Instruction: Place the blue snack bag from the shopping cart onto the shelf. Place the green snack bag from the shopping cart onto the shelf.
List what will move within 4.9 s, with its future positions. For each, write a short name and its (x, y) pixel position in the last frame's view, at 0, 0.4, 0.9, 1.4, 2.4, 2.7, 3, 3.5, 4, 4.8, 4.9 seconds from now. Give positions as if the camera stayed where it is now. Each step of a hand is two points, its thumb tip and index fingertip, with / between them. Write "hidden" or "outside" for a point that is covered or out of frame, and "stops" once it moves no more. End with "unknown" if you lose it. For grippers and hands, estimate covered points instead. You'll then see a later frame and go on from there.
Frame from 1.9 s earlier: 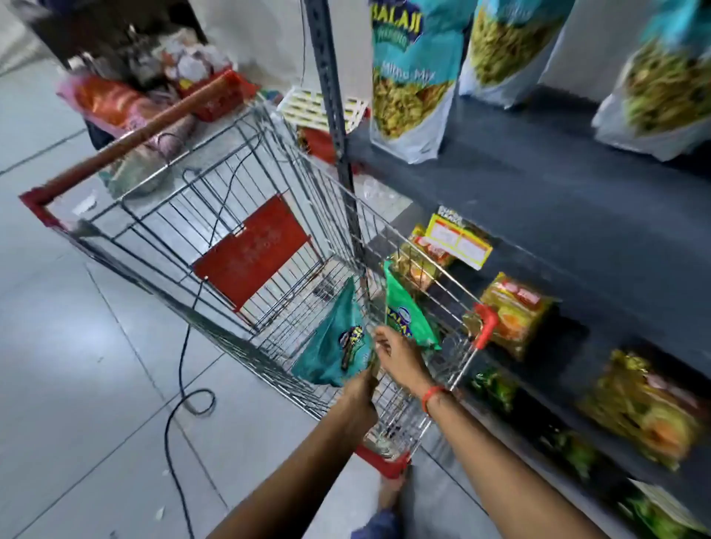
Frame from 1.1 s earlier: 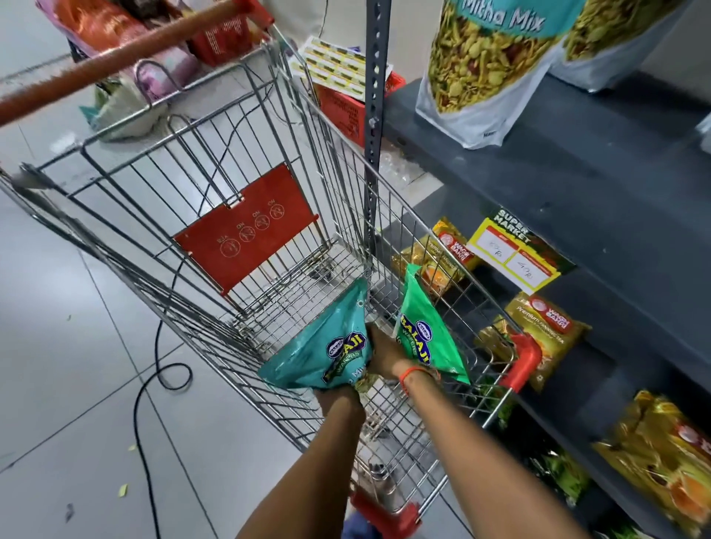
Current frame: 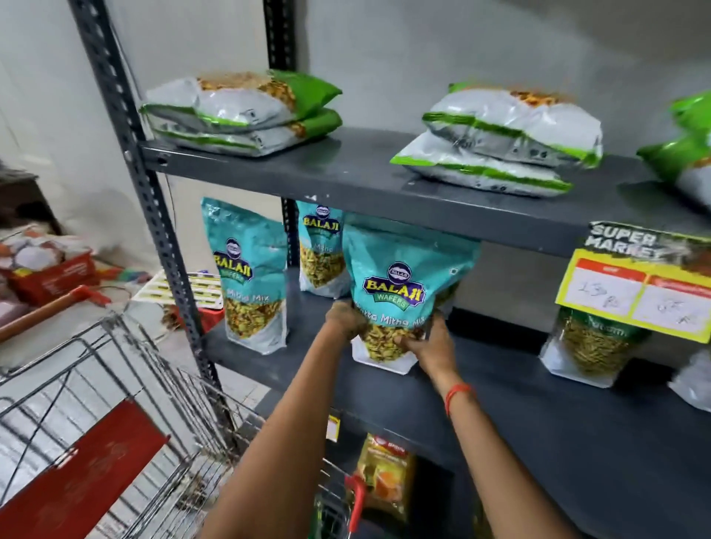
green Balaji Ratlami Sev snack bag: (285, 515) (285, 515) (285, 515) (288, 510) (503, 390) (621, 372) (643, 380) (618, 365) (629, 388) (661, 412) (661, 412)
left hand: (365, 325)/(360, 314) (363, 338)/(356, 318) (225, 496)/(233, 468) outside/(266, 502) (475, 419)/(455, 395) (591, 393)/(564, 373) (623, 401)/(594, 381) (581, 436)/(557, 387) (595, 471)/(571, 417) (566, 401)/(540, 341) (500, 368)/(468, 316)
right hand: (394, 342)/(417, 316) (393, 347)/(426, 326) outside outside (526, 422)/(531, 409) (648, 402)/(661, 389) (667, 412)/(672, 389) (628, 456)/(632, 411) (648, 487)/(651, 442) (610, 397)/(635, 368) (534, 366)/(561, 338)

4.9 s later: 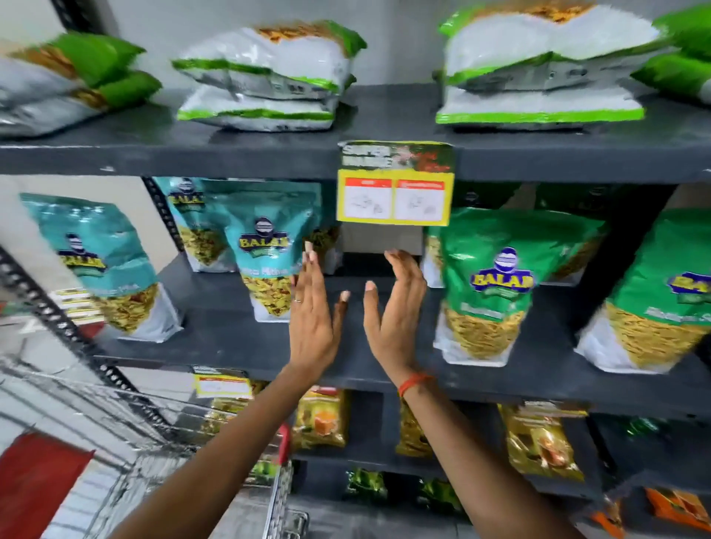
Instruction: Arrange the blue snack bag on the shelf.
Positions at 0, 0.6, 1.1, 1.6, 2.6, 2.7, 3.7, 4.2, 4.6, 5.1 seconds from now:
teal Balaji Mitha Mix snack bag: (270, 250) (279, 254) (267, 266) (264, 267) (279, 265) (282, 264) (277, 261) (277, 261) (283, 264) (273, 272)
teal Balaji Mitha Mix snack bag: (106, 267) (106, 267) (106, 267) (106, 267) (106, 267) (106, 267) (126, 264) (128, 278) stops
left hand: (346, 290)/(311, 253) (260, 331)/(252, 300) (242, 337)/(234, 301) (219, 273)/(220, 276) (262, 329)/(255, 312) (263, 327)/(256, 310) (127, 317)/(112, 306) (242, 320)/(202, 290) (269, 328)/(259, 308) (366, 315)/(336, 277)
right hand: (371, 281)/(388, 252) (275, 313)/(305, 281) (271, 317)/(296, 291) (302, 268)/(304, 269) (279, 334)/(306, 301) (281, 334)/(306, 301) (152, 334)/(176, 294) (247, 322)/(277, 297) (280, 337)/(310, 303) (381, 311)/(404, 286)

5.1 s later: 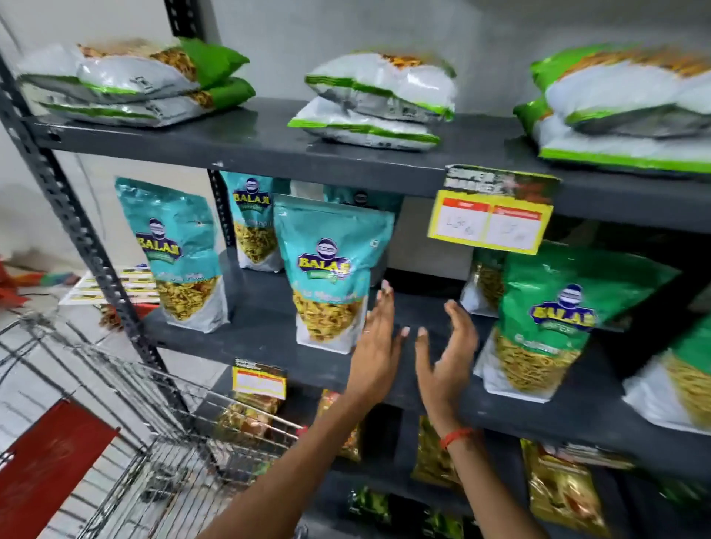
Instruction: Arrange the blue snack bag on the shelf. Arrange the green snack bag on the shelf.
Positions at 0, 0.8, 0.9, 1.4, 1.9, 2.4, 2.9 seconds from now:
green Balaji Ratlami Sev snack bag: (552, 322) (533, 320) (534, 320) stops
green Balaji Ratlami Sev snack bag: (680, 378) (680, 378) (680, 378) (680, 378) (680, 378) (694, 345) (709, 348)
left hand: (420, 331)/(394, 290) (497, 336)/(483, 319) (489, 315)/(482, 306) (489, 304)/(481, 296) (678, 377)/(654, 325) (667, 406)/(637, 370) (658, 392)/(622, 355)
right hand: (438, 330)/(462, 308) (562, 360)/(575, 343) (579, 343)/(579, 331) (601, 338)/(593, 334) outside (694, 401)/outside (705, 399)/outside

